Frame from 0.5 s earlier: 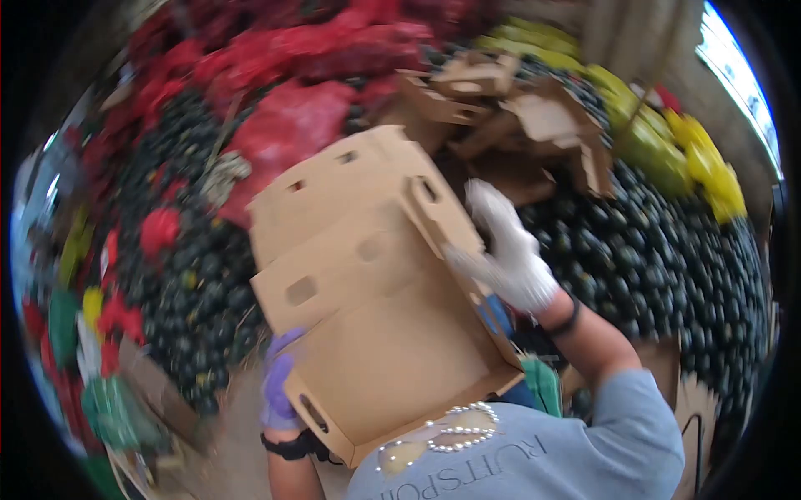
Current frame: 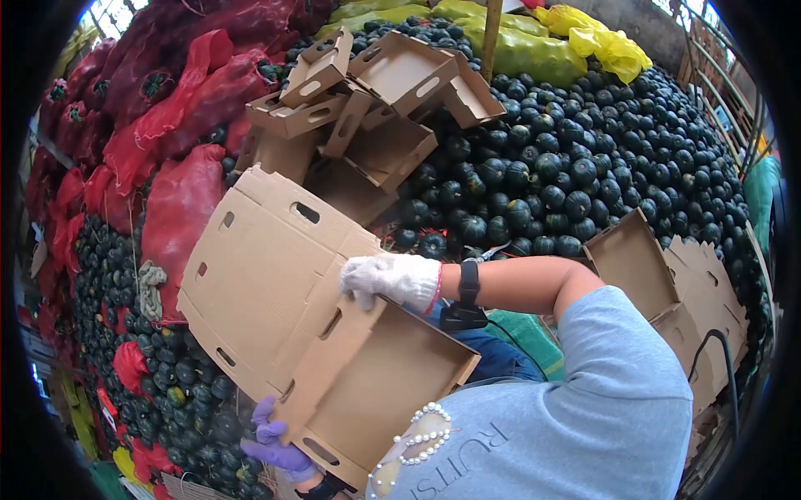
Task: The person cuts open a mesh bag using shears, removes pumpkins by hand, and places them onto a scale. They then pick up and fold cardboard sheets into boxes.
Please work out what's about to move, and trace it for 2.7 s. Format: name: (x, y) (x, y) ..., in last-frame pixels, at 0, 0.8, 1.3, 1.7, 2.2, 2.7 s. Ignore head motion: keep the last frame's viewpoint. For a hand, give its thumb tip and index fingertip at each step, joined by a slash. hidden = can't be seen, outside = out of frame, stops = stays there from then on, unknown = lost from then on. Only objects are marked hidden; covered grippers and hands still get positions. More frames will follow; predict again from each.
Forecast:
folded cardboard box: (379, 387) (311, 126) (350, 65) stops
die-cut cardboard sheet: (265, 278) (265, 278) (236, 292) (256, 311) (245, 300) (302, 341)
left hand: (258, 438)/(262, 420) (221, 408)/(202, 396) (230, 404)/(209, 392) (244, 403)/(226, 392) (223, 428)/(202, 409) (355, 457)/(335, 437)
right hand: (351, 308)/(340, 296) (360, 165)/(370, 141) (315, 236)/(313, 227) (335, 258)/(328, 242) (351, 221)/(341, 208) (444, 345)/(419, 335)

